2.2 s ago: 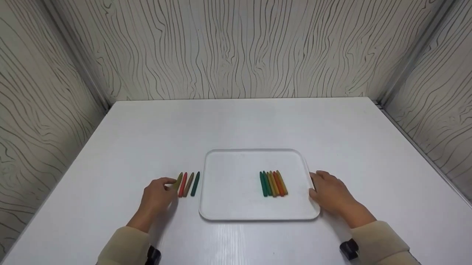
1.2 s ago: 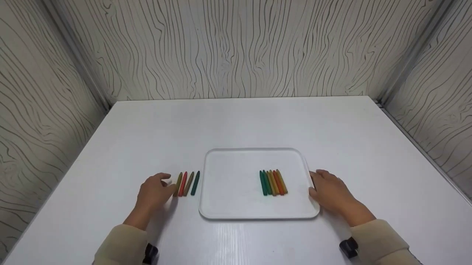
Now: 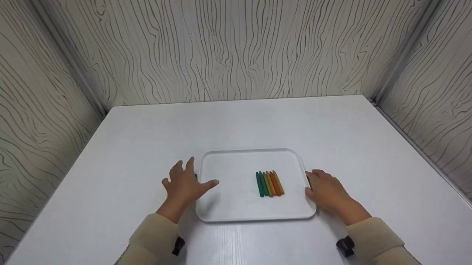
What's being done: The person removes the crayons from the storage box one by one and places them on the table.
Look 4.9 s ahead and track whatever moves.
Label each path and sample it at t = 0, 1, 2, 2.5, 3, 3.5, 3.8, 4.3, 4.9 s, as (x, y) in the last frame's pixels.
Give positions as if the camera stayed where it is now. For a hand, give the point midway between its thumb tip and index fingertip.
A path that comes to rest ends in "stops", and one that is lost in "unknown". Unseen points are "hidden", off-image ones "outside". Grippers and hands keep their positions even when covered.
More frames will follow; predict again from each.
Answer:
dark green crayon: (260, 184) (260, 184) (260, 184) (260, 184) (258, 183) (255, 180) (254, 179) (247, 172) (218, 170)
left hand: (210, 176) (255, 180) (268, 190) (269, 192) (265, 192) (259, 190) (258, 188) (251, 182) (223, 181)

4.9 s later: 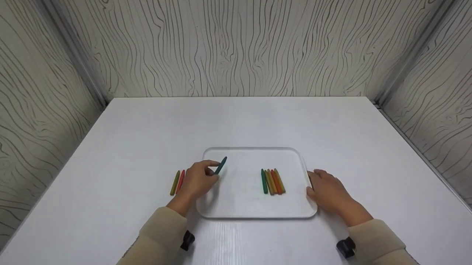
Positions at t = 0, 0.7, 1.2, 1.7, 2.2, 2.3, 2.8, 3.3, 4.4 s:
dark green crayon: (220, 166) (185, 171) (172, 176) (169, 180) stops
left hand: (224, 177) (190, 182) (177, 187) (172, 191) (171, 192) (171, 191) (172, 182) (186, 179) (247, 176)

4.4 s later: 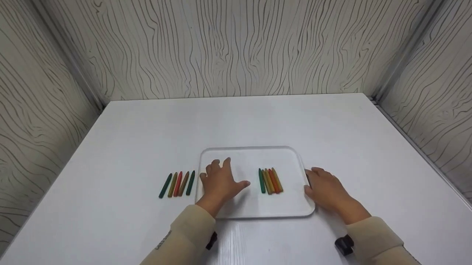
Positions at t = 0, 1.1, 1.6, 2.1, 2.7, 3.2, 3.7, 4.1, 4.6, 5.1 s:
green crayon: (262, 181) (262, 181) (261, 180) (258, 177) (256, 174) (253, 172) (245, 169) (228, 167) (204, 168) (176, 172)
left hand: (244, 176) (267, 188) (267, 189) (263, 188) (258, 186) (253, 184) (245, 181) (229, 180) (204, 182) (177, 186)

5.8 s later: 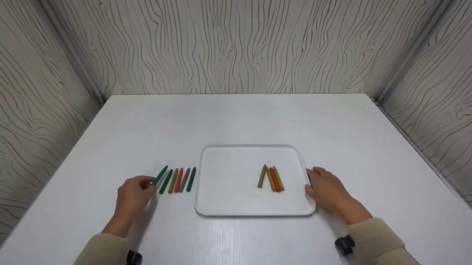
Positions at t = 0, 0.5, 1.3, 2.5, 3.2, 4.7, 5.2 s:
left hand: (160, 190) (157, 195) (159, 187) (205, 163) (242, 165) (269, 183) (265, 182)

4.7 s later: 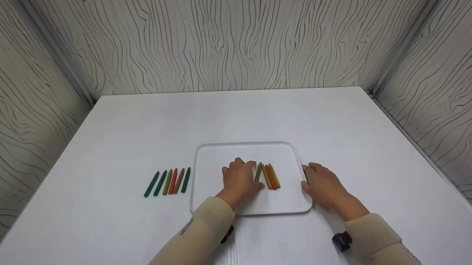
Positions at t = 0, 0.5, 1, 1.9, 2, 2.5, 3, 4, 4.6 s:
olive-brown crayon: (258, 173) (256, 171) (254, 168) (225, 162) (218, 161) (191, 162) (167, 166) (147, 179) (146, 181)
left hand: (265, 181) (261, 180) (258, 177) (230, 170) (223, 170) (196, 172) (172, 176) (151, 187) (149, 189)

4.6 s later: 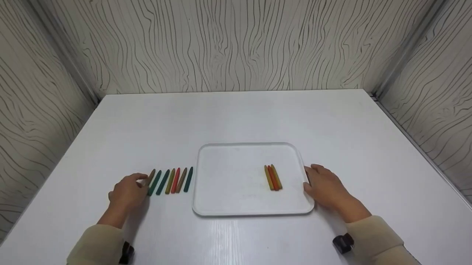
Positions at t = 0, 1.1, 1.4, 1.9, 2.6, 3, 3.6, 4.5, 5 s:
left hand: (151, 188) (176, 161) (193, 160) (219, 162) (253, 169) (267, 177) (276, 189) (274, 186) (265, 182)

